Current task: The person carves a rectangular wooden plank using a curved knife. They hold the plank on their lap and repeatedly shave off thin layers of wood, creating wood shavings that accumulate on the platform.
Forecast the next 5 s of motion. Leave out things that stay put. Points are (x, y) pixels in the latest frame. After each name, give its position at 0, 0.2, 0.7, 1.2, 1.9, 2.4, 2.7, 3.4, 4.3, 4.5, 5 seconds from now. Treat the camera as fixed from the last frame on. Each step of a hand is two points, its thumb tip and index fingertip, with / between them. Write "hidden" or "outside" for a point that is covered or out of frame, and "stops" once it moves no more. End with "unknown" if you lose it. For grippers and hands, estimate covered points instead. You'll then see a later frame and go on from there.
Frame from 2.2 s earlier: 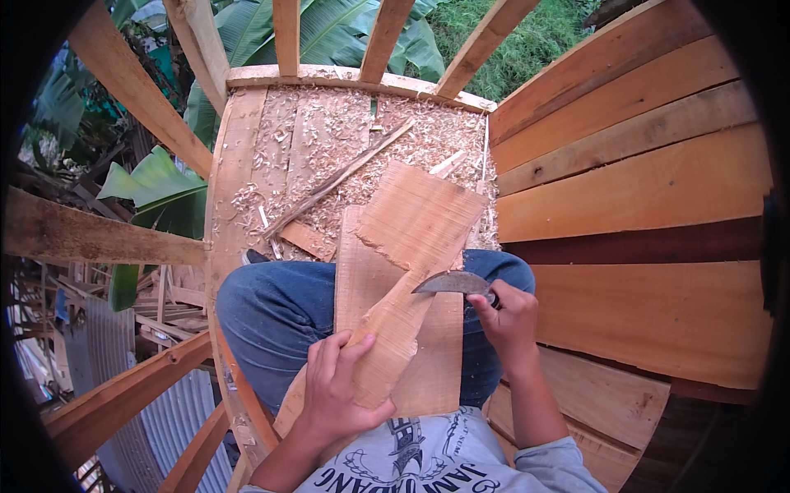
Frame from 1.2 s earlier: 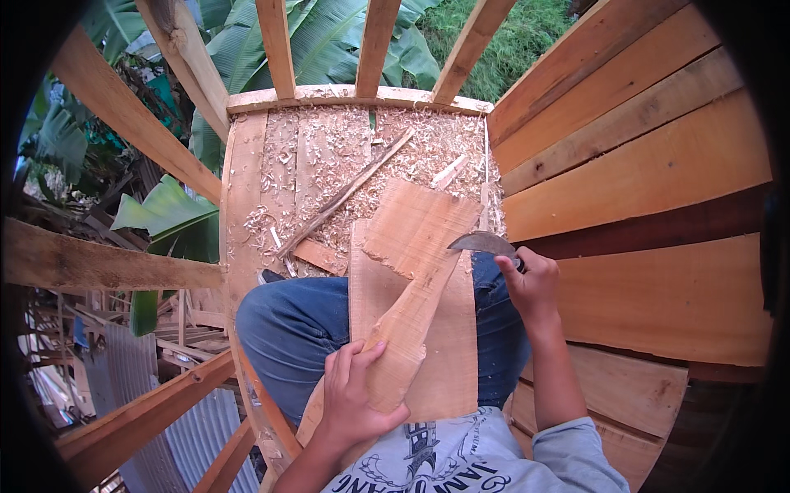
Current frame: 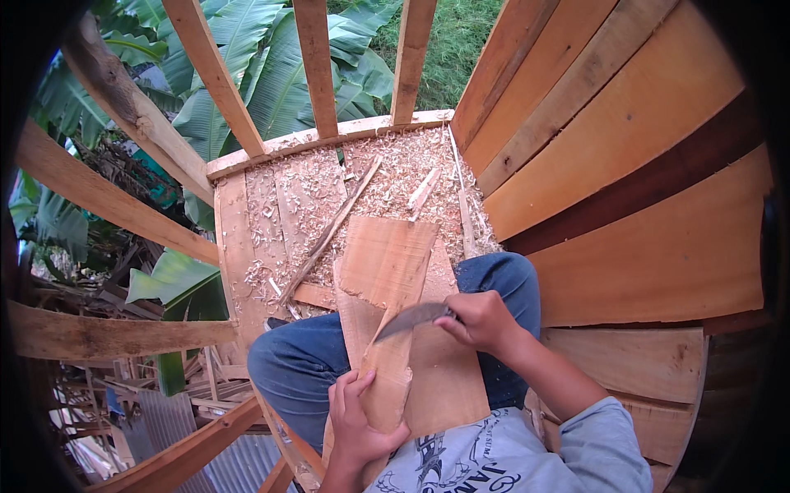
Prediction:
curved knife: (420, 316) (437, 257) (433, 252) (408, 313) (414, 234) (436, 222) (413, 261) (409, 297) (425, 248) (401, 328) (458, 219)
carved wooden plank with a narrow neck: (388, 345) (386, 344) (384, 342) (380, 349) (362, 338) (368, 343) (366, 341) (375, 347) stops
left hand: (404, 418)/(371, 374) (403, 416)/(369, 372) (398, 418)/(366, 372) (394, 421)/(362, 376) (390, 419)/(349, 369) (390, 429)/(354, 383) (391, 428)/(352, 383) (393, 423)/(361, 383) stops
right hand: (438, 303)/(458, 302) (443, 282)/(461, 287) (430, 295)/(452, 295) (426, 291)/(439, 291) (417, 272)/(425, 276) (441, 249)/(444, 275) (421, 287)/(435, 295) (432, 288)/(448, 292) (433, 275)/(449, 280) (429, 295)/(446, 293) (468, 230)/(471, 250)

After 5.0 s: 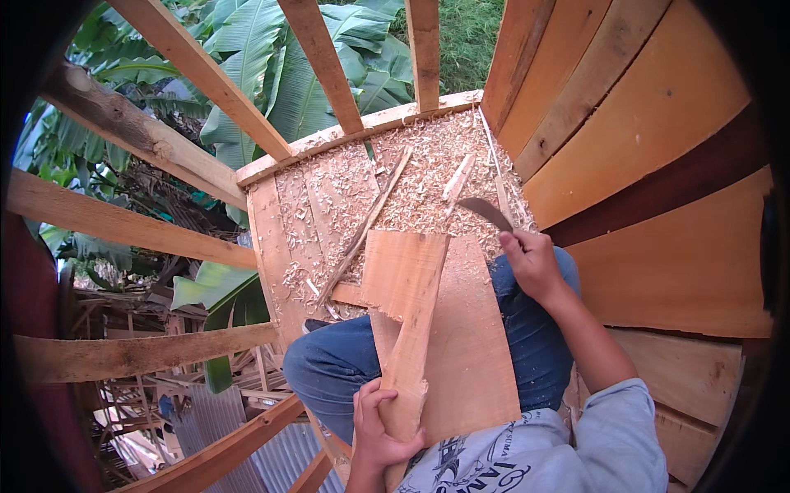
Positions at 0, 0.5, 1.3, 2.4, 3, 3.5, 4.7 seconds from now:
curved knife: (491, 214) (494, 243) (456, 348) (500, 329) (516, 293) (518, 326) (486, 351)
carved wooden plank with a narrow neck: (409, 351) (360, 360) (433, 373) (447, 375) (461, 382) (466, 395) (463, 379)
left hand: (423, 429)/(390, 391) (387, 439)/(348, 381) (417, 455)/(418, 388) (446, 456)/(429, 393) (469, 442)/(449, 387) (478, 431)/(459, 376) (467, 437)/(451, 380)
right hand: (501, 228)/(507, 246) (497, 264)/(498, 277) (471, 358)/(495, 353) (508, 344)/(527, 347) (517, 302)/(542, 308) (514, 339)/(529, 328) (491, 358)/(509, 352)

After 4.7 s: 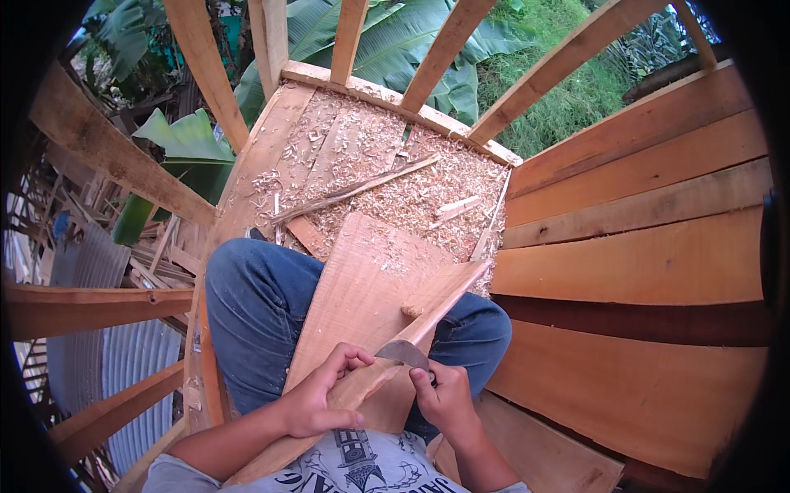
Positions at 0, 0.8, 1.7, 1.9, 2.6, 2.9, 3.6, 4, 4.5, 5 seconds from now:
curved knife: (409, 355) (487, 282) (392, 347) (472, 284) (481, 254) (469, 299) (466, 279) (487, 257) (440, 317) (420, 286)
carved wooden plank with a narrow neck: (385, 366) (391, 369) (380, 360) (390, 350) (394, 348) (389, 341) (388, 333) (387, 338) (372, 330) (367, 332)
left hand: (364, 423)/(370, 362) (377, 409)/(382, 357) (358, 416)/(362, 356) (365, 419)/(368, 359) (361, 424)/(362, 364) (352, 421)/(356, 358) (346, 411)/(354, 353) (346, 415)/(354, 355) (326, 406)/(340, 349) (328, 404)/(341, 349)
right hand: (412, 363)/(425, 368) (481, 302)/(480, 310) (406, 346)/(424, 350) (470, 294)/(473, 306) (486, 275)/(478, 302) (459, 314)/(451, 336) (465, 289)/(473, 313) (482, 273)/(478, 299) (438, 329)/(437, 346) (427, 298)/(436, 315)

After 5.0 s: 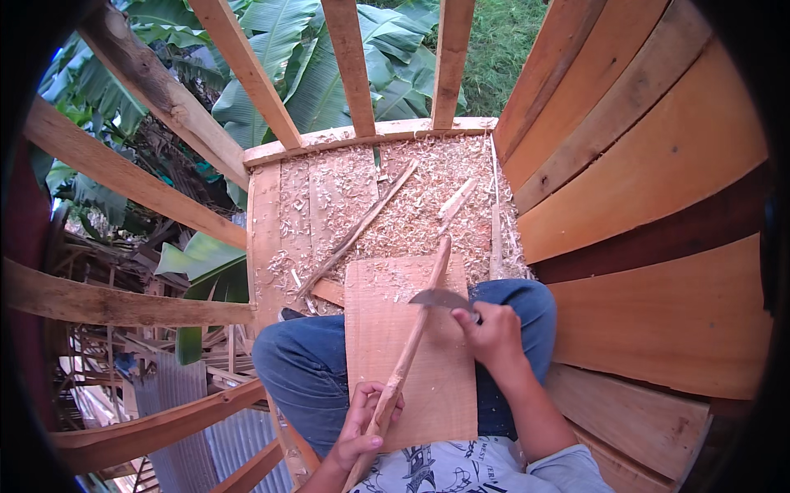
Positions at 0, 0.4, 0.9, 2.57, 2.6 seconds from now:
curved knife: (446, 299) (454, 323) (487, 226) (396, 347) (398, 338)
carved wooden plank with a narrow neck: (402, 365) (399, 358) (417, 367) (384, 353) (382, 355)
left hand: (381, 440)/(388, 386) (372, 439)/(381, 385) (392, 442)/(394, 387) (363, 426)/(370, 367) (363, 428)/(369, 370)
right hand: (452, 309)/(475, 318) (452, 336)/(466, 347) (482, 247)/(495, 276) (403, 352)/(441, 336) (409, 332)/(446, 325)

